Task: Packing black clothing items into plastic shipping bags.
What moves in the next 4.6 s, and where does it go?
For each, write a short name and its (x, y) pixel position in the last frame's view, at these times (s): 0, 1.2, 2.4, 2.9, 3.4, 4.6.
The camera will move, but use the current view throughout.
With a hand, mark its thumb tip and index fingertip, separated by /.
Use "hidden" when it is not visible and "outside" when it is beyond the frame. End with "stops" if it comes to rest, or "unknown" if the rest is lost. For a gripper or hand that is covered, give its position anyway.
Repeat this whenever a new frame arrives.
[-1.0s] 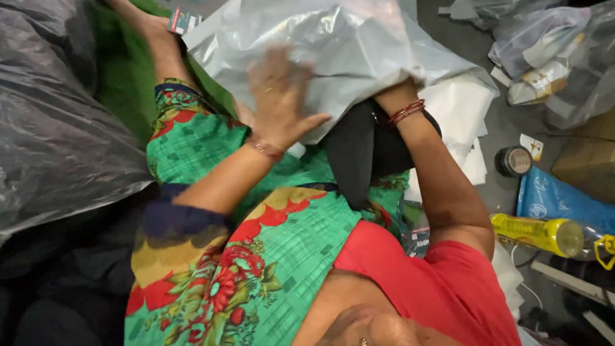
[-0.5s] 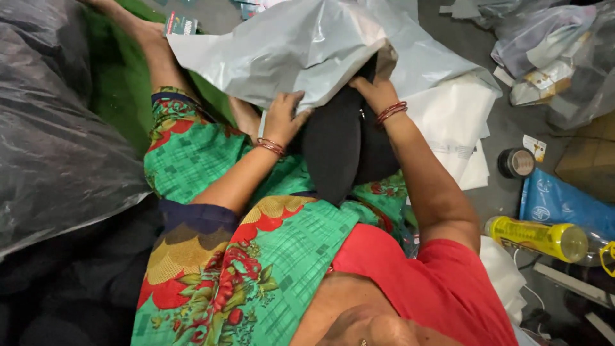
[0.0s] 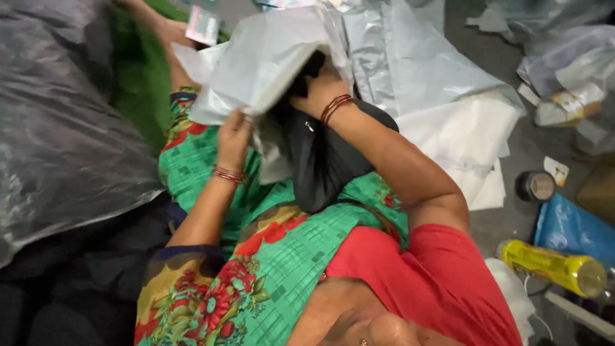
light grey plastic shipping bag: (264, 62) (252, 80) (219, 18) (286, 23) (285, 12) (317, 127)
black padded fabric item: (329, 149) (322, 123) (275, 60) hidden hidden hidden
left hand: (256, 124)/(257, 114) (242, 173)/(227, 155) (112, 56)/(113, 38) unknown
right hand: (294, 101)/(306, 79) (386, 81)/(390, 67) (427, 115)/(432, 94) (443, 126)/(449, 104) (467, 112)/(471, 92) (420, 168)/(422, 168)

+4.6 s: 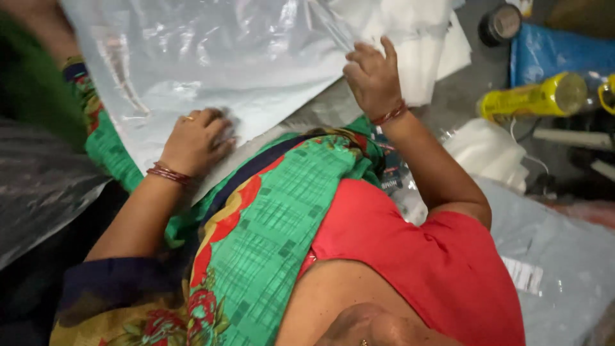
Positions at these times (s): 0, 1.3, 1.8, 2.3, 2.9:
light grey plastic shipping bag: (202, 67) (206, 63) (190, 67) (207, 79) (195, 78)
dark teal Hombox card: hidden (398, 83) (423, 76) (382, 78) (357, 112)
left hand: (231, 143)/(228, 128) (268, 118)/(265, 116) (264, 105)/(258, 104) (284, 139)/(275, 122) (291, 104)/(289, 100)
right hand: (346, 72)/(347, 72) (410, 76)/(414, 82) (440, 75)/(445, 71) (415, 65)/(421, 59) (382, 85)/(384, 84)

